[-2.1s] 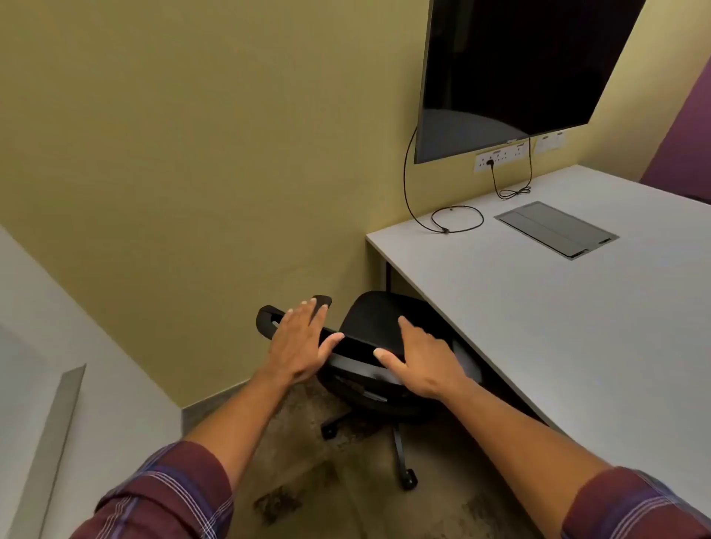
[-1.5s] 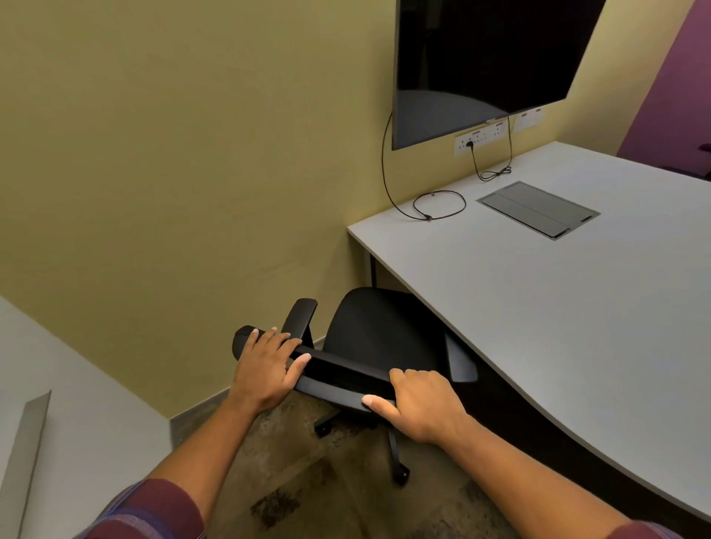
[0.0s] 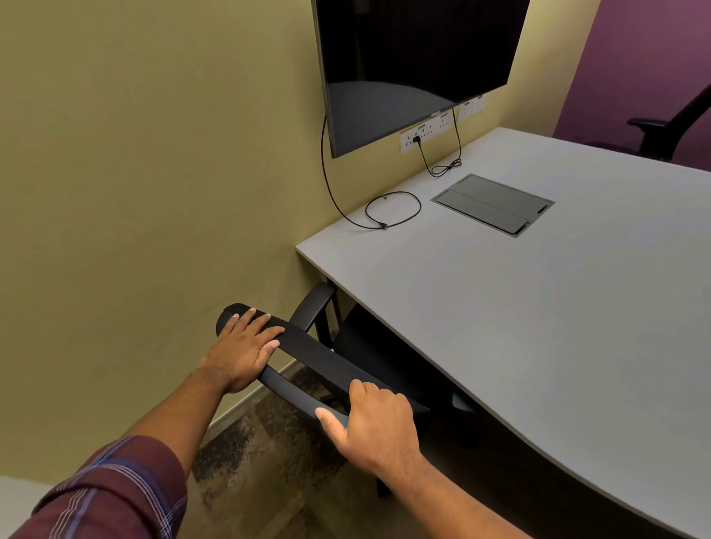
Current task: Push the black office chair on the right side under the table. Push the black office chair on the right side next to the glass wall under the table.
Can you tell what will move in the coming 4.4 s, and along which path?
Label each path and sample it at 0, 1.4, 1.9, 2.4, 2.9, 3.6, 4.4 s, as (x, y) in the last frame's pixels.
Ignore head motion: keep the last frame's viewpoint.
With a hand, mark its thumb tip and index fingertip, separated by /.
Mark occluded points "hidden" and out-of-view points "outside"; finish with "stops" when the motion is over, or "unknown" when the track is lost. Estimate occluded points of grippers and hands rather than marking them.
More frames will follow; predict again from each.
black office chair: (339, 372) (336, 319) (353, 327) stops
left hand: (274, 336)/(281, 322) (302, 271)/(307, 268) (361, 287)/(378, 271) (518, 381)/(542, 345) outside unknown
right hand: (314, 406)/(353, 400) (322, 301)/(347, 314) (393, 313)/(435, 304) (584, 441)/(667, 458) outside unknown

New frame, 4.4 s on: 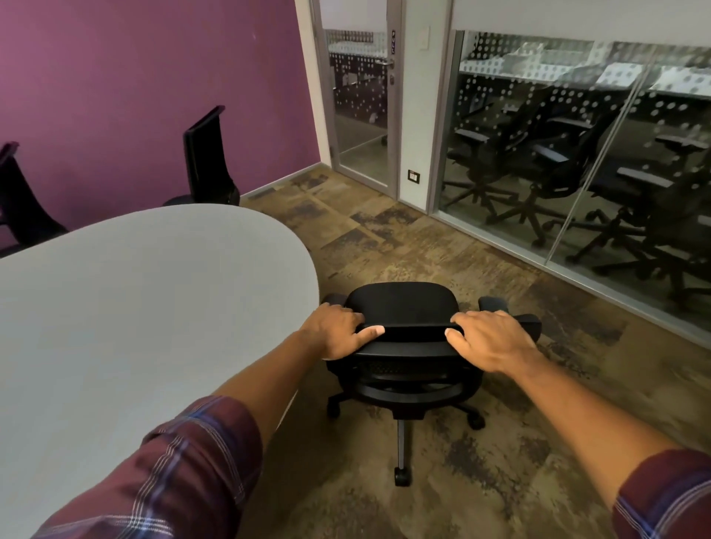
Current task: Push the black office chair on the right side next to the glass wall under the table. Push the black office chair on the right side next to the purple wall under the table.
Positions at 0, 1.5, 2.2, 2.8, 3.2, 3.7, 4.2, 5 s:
black office chair: (405, 361) outside outside outside outside (240, 533) (271, 494) hidden
left hand: (383, 329)/(349, 340) outside outside outside outside outside (245, 398)/(208, 397) (349, 228)/(323, 222)
right hand: (449, 329)/(456, 324) outside/(314, 503) (232, 526)/(257, 506) (233, 445)/(260, 438) (230, 449)/(261, 439) (233, 458)/(242, 416) (320, 342)/(317, 300) (384, 225)/(395, 203)

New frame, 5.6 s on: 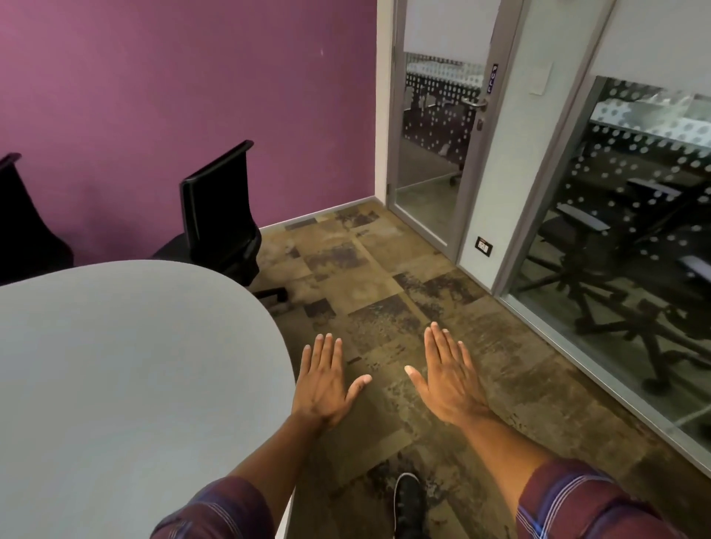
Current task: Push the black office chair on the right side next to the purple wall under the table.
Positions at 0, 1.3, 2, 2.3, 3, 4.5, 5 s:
black office chair: (219, 220) (219, 220) (228, 205) (227, 209) (209, 209) (187, 217) (161, 222)
left hand: (367, 367)/(337, 332) (278, 164)/(252, 157) (216, 150)/(207, 178) (208, 150)/(203, 180) (204, 150)/(197, 177) (181, 144)/(178, 162) (158, 149)/(162, 162)
right hand: (408, 359)/(431, 323) (295, 165)/(301, 152) (234, 144)/(229, 149) (228, 148)/(232, 157) (204, 142)/(195, 152) (143, 150)/(140, 163) (109, 155)/(102, 173)

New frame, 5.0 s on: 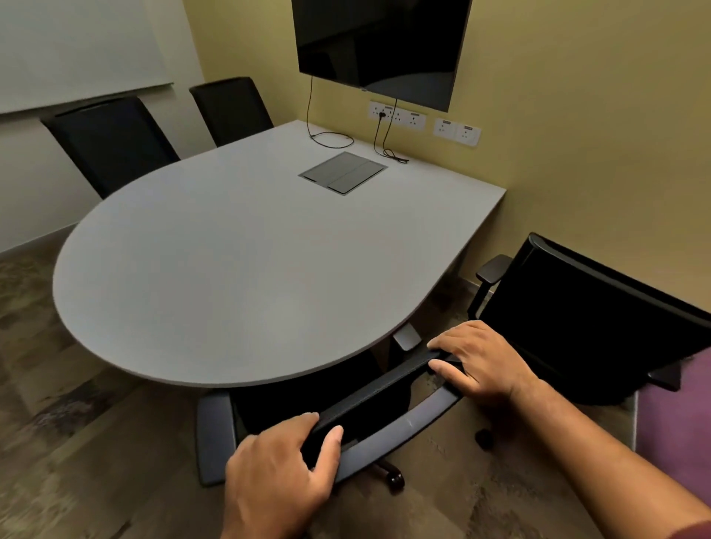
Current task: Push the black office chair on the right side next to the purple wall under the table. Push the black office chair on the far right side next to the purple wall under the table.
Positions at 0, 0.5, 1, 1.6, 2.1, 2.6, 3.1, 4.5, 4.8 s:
black office chair: (355, 417) (374, 395) (432, 386) (528, 407) (532, 386) (488, 365) (451, 365) (453, 380) (453, 380)
left hand: (339, 436)/(325, 428) (379, 412)/(364, 410) (425, 397)/(404, 399) (480, 433)/(458, 427) (494, 425)/(463, 422) (400, 374)/(391, 376) (341, 378)/(340, 379) (405, 300)/(362, 279) (478, 272)/(437, 249)
right hand: (432, 353)/(431, 345) (443, 324)/(439, 317) (466, 318)/(466, 317) (517, 338)/(517, 338) (512, 322)/(502, 324) (455, 293)/(460, 303) (428, 308)/(436, 314) (457, 289)/(456, 259) (529, 278)/(544, 250)

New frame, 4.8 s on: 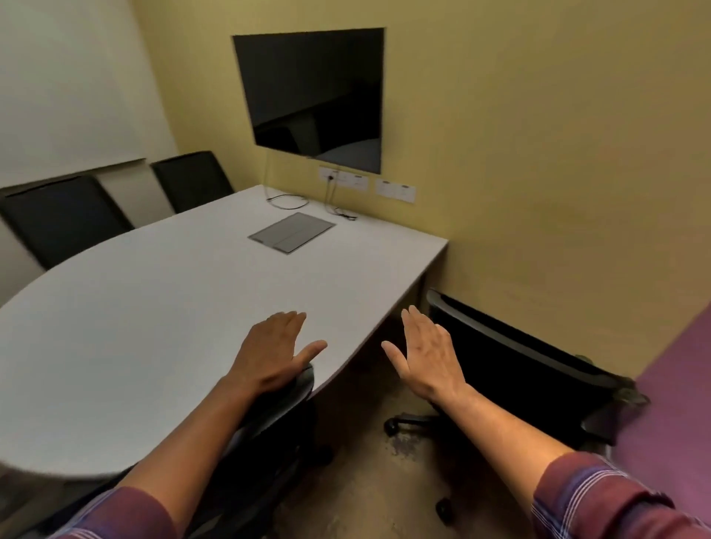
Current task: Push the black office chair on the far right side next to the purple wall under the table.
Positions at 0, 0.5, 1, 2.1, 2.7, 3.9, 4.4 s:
black office chair: (517, 378) (517, 378) (528, 355) (509, 329) (474, 290) (459, 246) (452, 248)
left hand: (328, 340)/(308, 315) (472, 328)/(451, 298) (496, 308)/(463, 316) (481, 309)/(459, 314) (480, 296)/(449, 309) (455, 245)/(441, 260) (443, 248)/(429, 262)
right hand: (392, 341)/(415, 310) (526, 343)/(561, 325) (539, 340)/(557, 364) (543, 316)/(543, 314) (509, 274)/(504, 275) (459, 226)/(453, 230) (455, 228)/(447, 234)

